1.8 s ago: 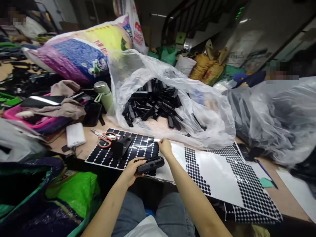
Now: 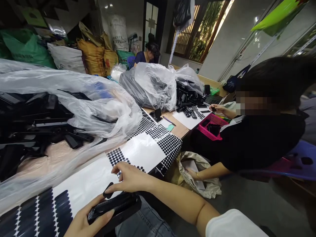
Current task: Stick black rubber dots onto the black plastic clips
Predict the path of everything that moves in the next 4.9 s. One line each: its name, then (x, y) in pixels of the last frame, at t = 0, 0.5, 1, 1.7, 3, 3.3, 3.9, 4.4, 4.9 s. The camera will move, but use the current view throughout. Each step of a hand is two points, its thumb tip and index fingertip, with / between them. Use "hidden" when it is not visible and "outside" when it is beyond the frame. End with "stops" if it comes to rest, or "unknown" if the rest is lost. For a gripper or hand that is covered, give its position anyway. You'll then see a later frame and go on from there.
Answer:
black plastic clip: hidden (116, 210) (88, 216) (88, 220) outside hidden hidden hidden hidden
black plastic clip: hidden hidden hidden hidden hidden hidden hidden (26, 164) outside
oblong black rubber pad: (108, 190) (109, 191) hidden hidden hidden outside outside (103, 195) (77, 215)
right hand: (107, 196)/(112, 175) (110, 190)/(115, 187) (111, 190)/(119, 193) (107, 199)/(114, 200) outside outside outside (106, 189)/(112, 191) (85, 210)/(95, 211)

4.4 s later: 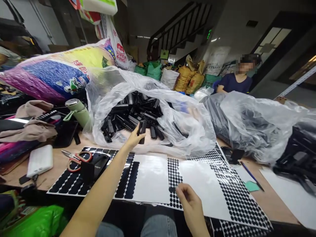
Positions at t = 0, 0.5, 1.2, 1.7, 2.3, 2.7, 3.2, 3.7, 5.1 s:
black plastic clip: (142, 130) (155, 199) (160, 212) (159, 214) (160, 214) (162, 212) (162, 212) (164, 211) (157, 208)
oblong black rubber pad: (172, 190) (164, 189) hidden hidden hidden hidden hidden hidden hidden
left hand: (145, 135)/(143, 127) (158, 210)/(162, 201) (158, 228)/(164, 217) (158, 229)/(164, 219) (160, 230)/(165, 218) (161, 228)/(166, 218) (161, 227)/(167, 218) (163, 226)/(170, 215) (161, 214)/(164, 210)
right hand: (178, 188)/(178, 193) (171, 192)/(172, 199) (178, 202)/(179, 209) (177, 205)/(179, 212) (178, 203)/(179, 211) (180, 203)/(181, 209) (179, 203)/(180, 211) (179, 202)/(180, 210) (166, 199)/(166, 205)

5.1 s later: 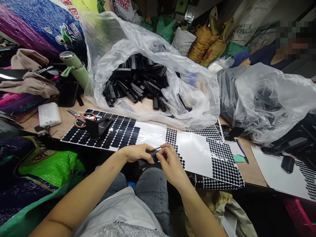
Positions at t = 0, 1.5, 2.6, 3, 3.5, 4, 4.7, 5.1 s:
black plastic clip: (151, 158) (149, 147) (148, 147) (146, 146) (136, 147) stops
oblong black rubber pad: hidden hidden hidden hidden hidden (134, 133) (136, 146) (137, 147)
left hand: (154, 162)/(157, 160) (138, 135)/(143, 136) (152, 151)/(151, 143) (149, 151)/(148, 143) (138, 149)/(138, 143) (138, 150)/(138, 144) (141, 151)/(142, 142) (142, 153)/(143, 144)
right hand: (159, 153)/(159, 157) (161, 144)/(165, 140) (158, 144)/(158, 147) (154, 145)/(153, 148) (137, 128)/(140, 127) (136, 127)/(137, 127) (139, 145)/(141, 150) (142, 146)/(142, 150)

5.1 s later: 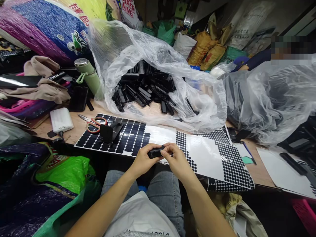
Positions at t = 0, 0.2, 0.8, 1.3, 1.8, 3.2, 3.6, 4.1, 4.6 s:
black plastic clip: (157, 152) (157, 152) (43, 154) hidden hidden hidden hidden hidden hidden
black plastic clip: hidden hidden hidden hidden hidden (146, 152) (148, 153) (150, 153) (155, 149)
left hand: (163, 157)/(162, 148) (163, 157)/(163, 147) (58, 160)/(44, 150) (122, 115)/(112, 107) (145, 103)/(141, 102) (144, 145)/(149, 142) (147, 146)/(153, 144) stops
right hand: (163, 150)/(163, 154) (163, 150)/(163, 154) (154, 151)/(163, 144) (165, 151)/(168, 147) (173, 145)/(173, 146) (151, 150)/(155, 146) (153, 151)/(158, 148) (154, 152)/(158, 150) (187, 145)/(187, 146)

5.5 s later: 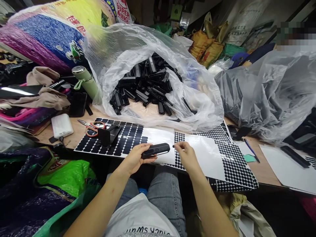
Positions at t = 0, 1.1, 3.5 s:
black plastic clip: (156, 151) outside hidden
purple woven sack with green lining: (32, 196) (32, 196) outside
left hand: (150, 146)/(153, 145) outside outside
right hand: (176, 145)/(175, 147) (118, 161)/(126, 155) outside

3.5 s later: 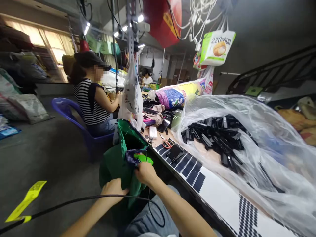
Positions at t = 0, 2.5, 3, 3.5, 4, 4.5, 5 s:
black plastic clip: hidden (216, 137) (221, 177) (213, 178) (200, 176) (199, 177) (197, 172)
purple woven sack with green lining: (123, 165) hidden hidden hidden (149, 147) stops
left hand: (127, 184)/(121, 185) (216, 140)/(213, 134) (227, 181)/(221, 173) (216, 183)/(213, 172) (204, 180)/(203, 176) (203, 180)/(202, 177) (197, 172)/(196, 168)
right hand: (135, 169)/(136, 172) (230, 186)/(226, 187) (271, 223)/(265, 222) (270, 223)/(269, 226) (210, 178)/(209, 181) (207, 180)/(206, 181) (207, 168)/(209, 169)

